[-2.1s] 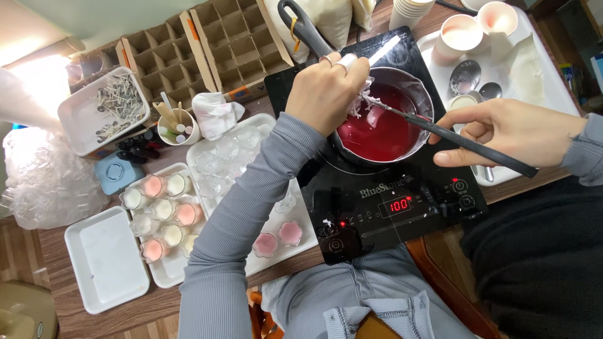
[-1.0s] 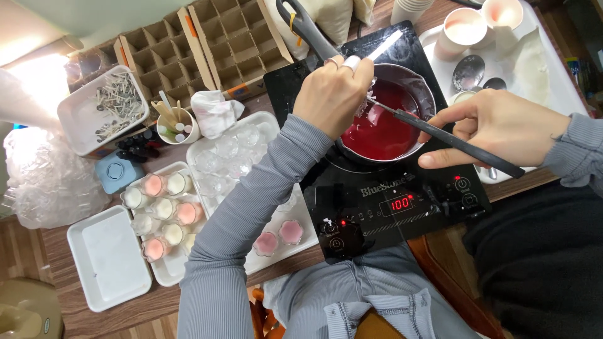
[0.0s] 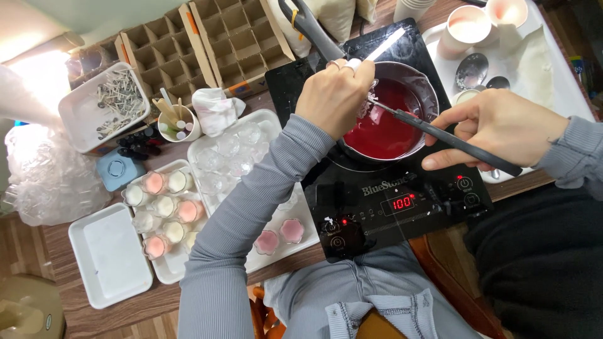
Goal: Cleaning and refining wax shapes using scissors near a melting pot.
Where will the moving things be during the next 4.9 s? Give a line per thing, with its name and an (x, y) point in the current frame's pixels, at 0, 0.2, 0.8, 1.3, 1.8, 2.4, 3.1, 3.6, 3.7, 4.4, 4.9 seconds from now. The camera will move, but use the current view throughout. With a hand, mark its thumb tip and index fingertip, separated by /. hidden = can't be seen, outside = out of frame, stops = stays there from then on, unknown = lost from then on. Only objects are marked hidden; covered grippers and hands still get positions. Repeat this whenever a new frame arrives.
black-handled scissors with red pivot: (420, 124) (418, 125) (414, 126) (420, 121) (430, 122) (448, 111) (440, 109) (432, 112) (430, 113) (431, 114) (438, 111)
clear flower-shaped glass candle cup: (365, 97) (363, 96) (363, 95) (358, 99) (357, 98) (350, 95) (354, 98) (355, 99) (355, 97) (355, 99) (361, 96)
left hand: (351, 86)/(354, 76) (352, 87)/(355, 76) (356, 82)/(350, 76) (367, 116)/(351, 75) (355, 124)/(348, 71) (349, 119)/(343, 75) (352, 122)/(348, 71) (348, 114)/(350, 69) (346, 103)/(346, 74) (343, 104)/(349, 69) (355, 86)/(351, 72)
right hand: (425, 168)/(432, 145) (421, 166)/(430, 147) (416, 159)/(420, 152) (430, 162)/(449, 137) (438, 167)/(455, 143) (466, 153)/(479, 107) (456, 145)/(481, 94) (447, 151)/(475, 109) (443, 152)/(472, 111) (446, 148)/(474, 115) (450, 148)/(475, 101)

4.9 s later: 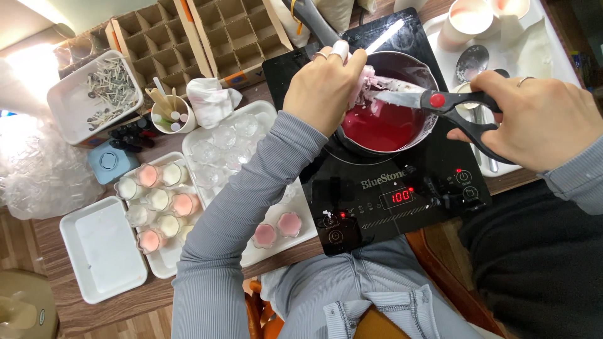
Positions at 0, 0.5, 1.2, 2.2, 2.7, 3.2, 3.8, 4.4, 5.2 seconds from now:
black-handled scissors with red pivot: (441, 102) (443, 103) (448, 102) (459, 98) (443, 111) (431, 111) (418, 110) (425, 117) (439, 97)
clear flower-shaped glass candle cup: (362, 86) (377, 86) (380, 93) (358, 90) (355, 89) (358, 92) (360, 88) (355, 84) (355, 82)
pink wax chunk: (365, 83) hidden hidden (355, 96) (353, 91) (355, 91) (358, 91) (354, 85) (353, 82)
left hand: (356, 76)/(352, 61) (365, 73)/(363, 67) (368, 81)/(362, 76) (360, 97)/(353, 52) (360, 95)/(360, 63) (356, 82)/(363, 60) (352, 92)/(359, 59) (353, 90)/(352, 61) (349, 80)/(340, 65)
right hand: (452, 139)/(479, 91) (455, 141)/(485, 97) (462, 132)/(492, 89) (478, 125)/(508, 94) (462, 149)/(491, 104) (484, 134)/(475, 96) (450, 141)/(457, 105) (426, 153)/(453, 122) (457, 128)/(484, 84)

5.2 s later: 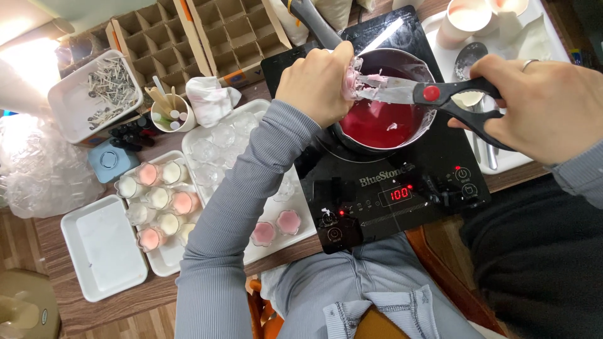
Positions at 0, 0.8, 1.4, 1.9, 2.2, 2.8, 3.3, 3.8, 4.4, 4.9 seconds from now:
black-handled scissors with red pivot: (436, 95) (424, 126) (453, 107) (448, 105) (456, 98) (426, 95) (420, 94) (414, 88) (449, 95) (446, 108)
clear flower-shaped glass candle cup: (352, 80) (354, 93) (335, 85) (336, 92) (340, 92) (349, 72) (350, 75) (352, 72) (335, 74) (335, 78)
pink wax chunk: (351, 81) (356, 89) (335, 87) (335, 89) (340, 88) (350, 72) (355, 71) (355, 67) (383, 69) (381, 108)
left hand: (347, 79)/(338, 63) (362, 121)/(349, 53) (348, 112)/(331, 60) (338, 110)/(323, 64) (350, 97)/(339, 57) (350, 68)/(339, 39) (352, 80)/(343, 44) (356, 77)/(353, 42) (360, 96)/(319, 49) (347, 98)/(329, 53)
right hand: (455, 126)/(481, 82) (420, 158)/(436, 137) (459, 149)/(483, 115) (465, 135)/(493, 91) (466, 139)/(497, 87) (443, 134)/(474, 92) (454, 125)/(466, 89) (466, 116)/(457, 78) (452, 134)/(485, 94) (456, 142)/(481, 101)

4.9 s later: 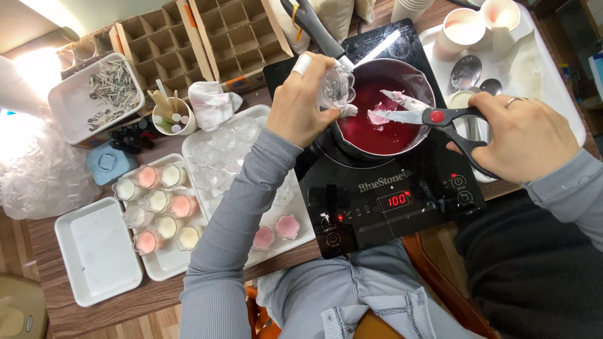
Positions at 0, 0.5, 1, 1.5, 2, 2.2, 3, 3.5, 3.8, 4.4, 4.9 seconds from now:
black-handled scissors with red pivot: (441, 118) (451, 103) (443, 135) (434, 141) (433, 140) (440, 131) (401, 116) (404, 117) (409, 125) (421, 120) (422, 117)
clear flower-shaped glass candle cup: (335, 87) (335, 83) (342, 82) (346, 85) (348, 86) (346, 84) (355, 78) (352, 75) (355, 76) (353, 84) (348, 86)
left hand: (347, 106)/(331, 63) (347, 104)/(330, 55) (340, 100)/(347, 52) (343, 104)/(351, 54) (344, 105)/(339, 55) (347, 103)/(346, 55) (340, 85)/(349, 65) (341, 78)/(350, 61) (348, 74)/(358, 54) (341, 83)/(355, 54) (341, 82)/(354, 58)
right hand: (451, 150)/(474, 112) (466, 134)/(492, 107) (452, 167)/(467, 147) (436, 170)/(450, 175) (436, 169)/(446, 175) (438, 175)/(455, 158) (434, 145)/(439, 114) (411, 149)/(441, 125) (407, 162)/(443, 141) (417, 156)/(453, 146) (425, 158)/(457, 135)

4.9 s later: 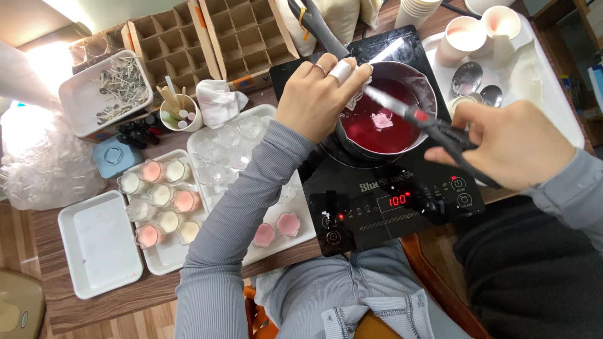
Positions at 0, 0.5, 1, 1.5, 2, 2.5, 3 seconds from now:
black-handled scissors with red pivot: (428, 122) (425, 127) (425, 129) (441, 120) (437, 129) (441, 121) (413, 139)
clear flower-shaped glass candle cup: (356, 89) (362, 88) (368, 88) (363, 80) (349, 86) (353, 94) (373, 90)
left hand: (349, 86)/(364, 63) (365, 83)/(374, 59) (367, 89)/(382, 66) (348, 87)/(371, 57) (356, 109)/(341, 60) (355, 113)/(351, 67) (361, 101)/(378, 81)
right hand: (429, 163)/(462, 141) (428, 160)/(457, 146) (423, 162)/(454, 144) (450, 163)/(479, 145) (439, 161)/(464, 134) (440, 156)/(468, 132) (417, 172)/(442, 147)

